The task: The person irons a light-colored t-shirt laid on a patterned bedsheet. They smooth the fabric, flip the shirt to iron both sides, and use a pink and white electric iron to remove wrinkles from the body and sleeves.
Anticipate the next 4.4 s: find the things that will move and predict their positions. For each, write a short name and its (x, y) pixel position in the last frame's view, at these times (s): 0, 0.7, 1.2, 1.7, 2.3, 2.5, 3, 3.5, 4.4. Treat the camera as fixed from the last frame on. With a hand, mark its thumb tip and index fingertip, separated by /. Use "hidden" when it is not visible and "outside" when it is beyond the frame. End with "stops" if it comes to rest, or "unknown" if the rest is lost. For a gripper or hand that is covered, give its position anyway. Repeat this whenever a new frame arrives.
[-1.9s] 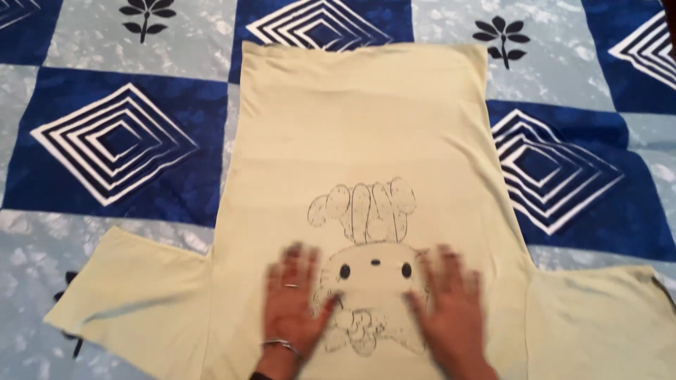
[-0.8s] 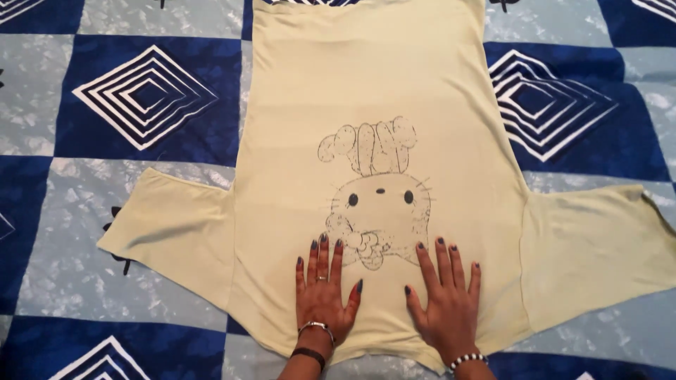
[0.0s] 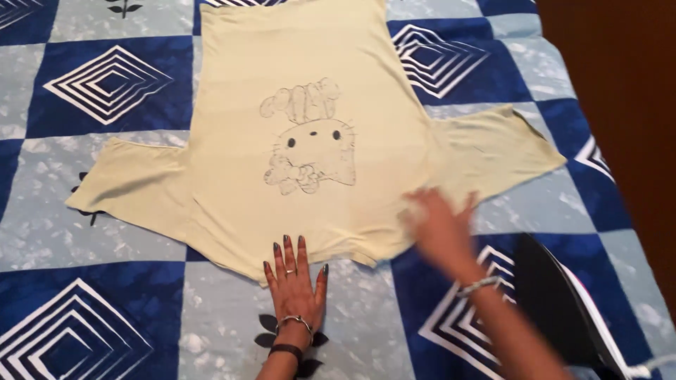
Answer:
pink and white electric iron: (568, 311) (576, 325) (532, 289) (370, 193) (318, 148) (315, 179) (280, 134) (267, 170) (295, 145)
left hand: (324, 267)/(299, 236) (341, 277)/(314, 244) (342, 273)/(315, 241) (298, 235)/(289, 210) (285, 219)/(267, 194) (261, 218)/(243, 199) (218, 207)/(181, 208) (197, 204)/(189, 213) (197, 210)/(188, 217)
right hand: (407, 215)/(410, 197) (608, 325)/(612, 305) (548, 266)/(550, 274) (385, 190)/(383, 183) (327, 142)/(327, 122) (322, 174)/(315, 154) (289, 131)/(288, 114) (281, 169)/(275, 148) (307, 143)/(315, 127)

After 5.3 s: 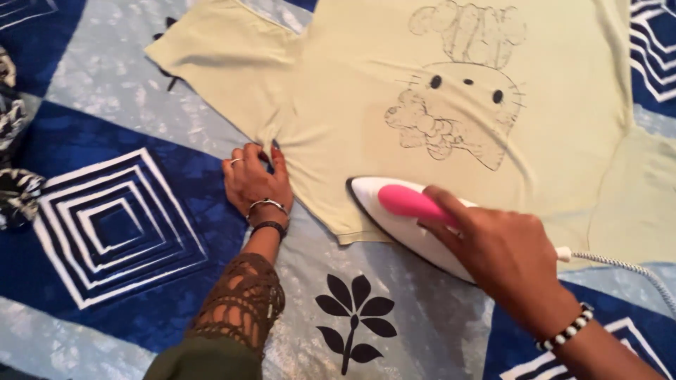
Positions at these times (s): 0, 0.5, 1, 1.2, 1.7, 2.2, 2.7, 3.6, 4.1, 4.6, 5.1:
pink and white electric iron: (420, 224) (370, 181) (376, 105) (336, 166) (343, 121) (341, 66) (392, 149) (583, 191) (624, 233) (602, 289) (607, 275)
left hand: (275, 150)/(261, 153) (267, 140)/(259, 152) (265, 132)/(259, 141) (241, 100)/(231, 111) (221, 68)/(178, 61) (237, 85)/(194, 53) (214, 87)/(190, 67) (388, 159)/(373, 115) (425, 222)/(436, 196) (423, 225)/(442, 195) (437, 217)/(441, 195)
right hand: (425, 224)/(432, 186) (377, 172)/(378, 146) (372, 88)/(382, 58) (355, 159)/(327, 122) (361, 116)/(340, 89) (350, 57)/(334, 18) (427, 150)/(398, 113) (602, 186)/(614, 142) (645, 226)/(648, 182) (623, 283)/(623, 237) (625, 268)/(605, 225)

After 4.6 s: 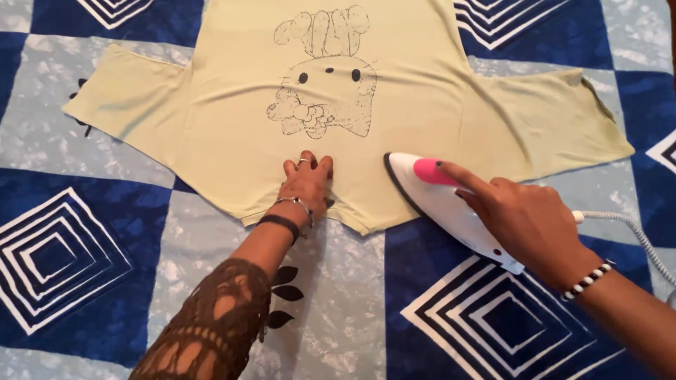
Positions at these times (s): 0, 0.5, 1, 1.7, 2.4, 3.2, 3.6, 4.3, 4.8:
pink and white electric iron: (449, 206) (450, 194) (438, 148) (415, 127) (422, 76) (388, 83) (381, 93) (413, 106) (481, 121)
left hand: (321, 203)/(331, 173) (338, 196)/(338, 177) (333, 181)/(339, 166) (306, 123)/(303, 92) (329, 117)/(327, 40) (325, 77)/(326, 55) (330, 89)/(331, 65) (339, 91)/(331, 52) (376, 113)/(387, 67)
right hand: (462, 196)/(448, 157) (460, 183)/(434, 152) (441, 132)/(435, 101) (432, 130)/(406, 89) (434, 82)/(425, 43) (405, 78)/(387, 46) (395, 86)/(377, 54) (429, 99)/(420, 65) (500, 119)/(500, 83)

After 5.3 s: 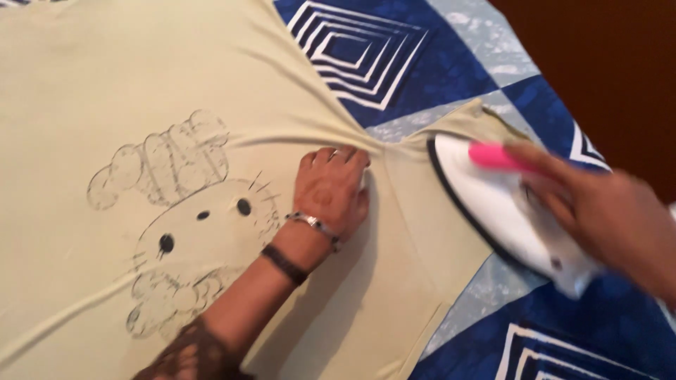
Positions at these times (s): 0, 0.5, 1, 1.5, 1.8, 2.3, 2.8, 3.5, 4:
pink and white electric iron: (505, 206) (537, 196) (567, 155) (559, 208) (556, 191) (537, 185) (538, 142) (533, 173) (547, 184)
left hand: (360, 189)/(364, 160) (430, 132)/(426, 128) (438, 111)/(426, 119) (454, 97)/(446, 96) (453, 102)/(445, 97) (453, 95)/(446, 91) (442, 73)/(418, 86) (436, 125)/(416, 116) (415, 125)/(412, 117)
right hand: (527, 188)/(516, 146) (562, 192)/(547, 151) (577, 139)/(565, 98) (571, 210)/(541, 162) (570, 190)/(541, 150) (547, 179)/(516, 141) (550, 131)/(535, 92) (554, 156)/(539, 116) (565, 166)/(551, 126)

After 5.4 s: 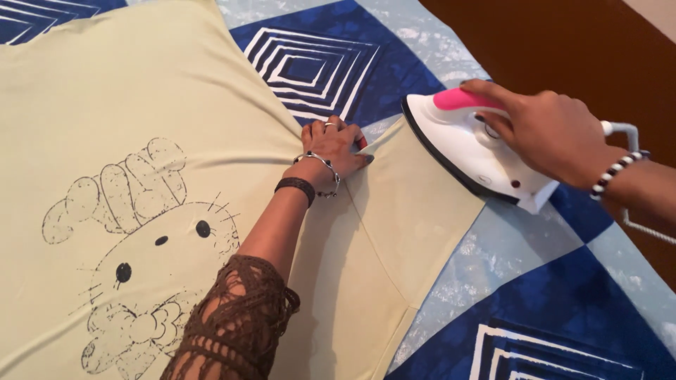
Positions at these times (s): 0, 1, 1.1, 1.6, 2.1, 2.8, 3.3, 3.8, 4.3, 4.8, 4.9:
pink and white electric iron: (477, 148) (502, 160) (507, 151) (505, 164) (491, 171) (481, 207) (306, 288) (269, 354) (298, 207) (309, 178) (309, 180)
left hand: (369, 163)/(361, 148) (371, 164)/(362, 151) (370, 166)/(361, 150) (370, 166)/(357, 150) (366, 162)/(351, 140) (227, 261)/(213, 199) (69, 347)/(21, 266) (72, 348)/(13, 259) (69, 353)/(7, 253) (136, 255)/(57, 207) (141, 253)/(65, 205)
right hand: (482, 125)/(471, 89) (515, 136)/(505, 100) (510, 125)/(502, 89) (516, 145)/(503, 107) (505, 155)/(492, 117) (488, 180)/(467, 143) (327, 275)/(274, 253) (308, 328)/(235, 342) (290, 189)/(260, 149) (297, 152)/(276, 110) (298, 157)/(276, 111)

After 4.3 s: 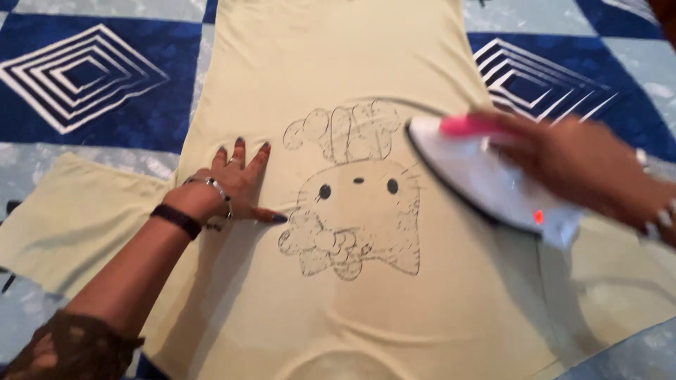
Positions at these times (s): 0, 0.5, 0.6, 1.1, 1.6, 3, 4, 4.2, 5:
pink and white electric iron: (491, 177) (509, 156) (510, 158) (489, 177) (434, 224) (289, 278) (243, 285) (303, 182) (343, 279)
left hand: (280, 224)/(265, 146) (336, 176)/(298, 126) (339, 177)/(303, 126) (340, 177)/(305, 127) (176, 158)/(143, 150) (174, 164)/(165, 163) (171, 162)/(168, 157) (170, 159)/(165, 151) (186, 147)/(161, 142)
right hand: (492, 158)/(475, 119) (510, 129)/(503, 89) (511, 133)/(503, 91) (495, 162)/(478, 120) (439, 207)/(409, 157) (302, 257)/(249, 238) (274, 251)/(207, 251) (293, 153)/(262, 129) (371, 255)/(309, 239)

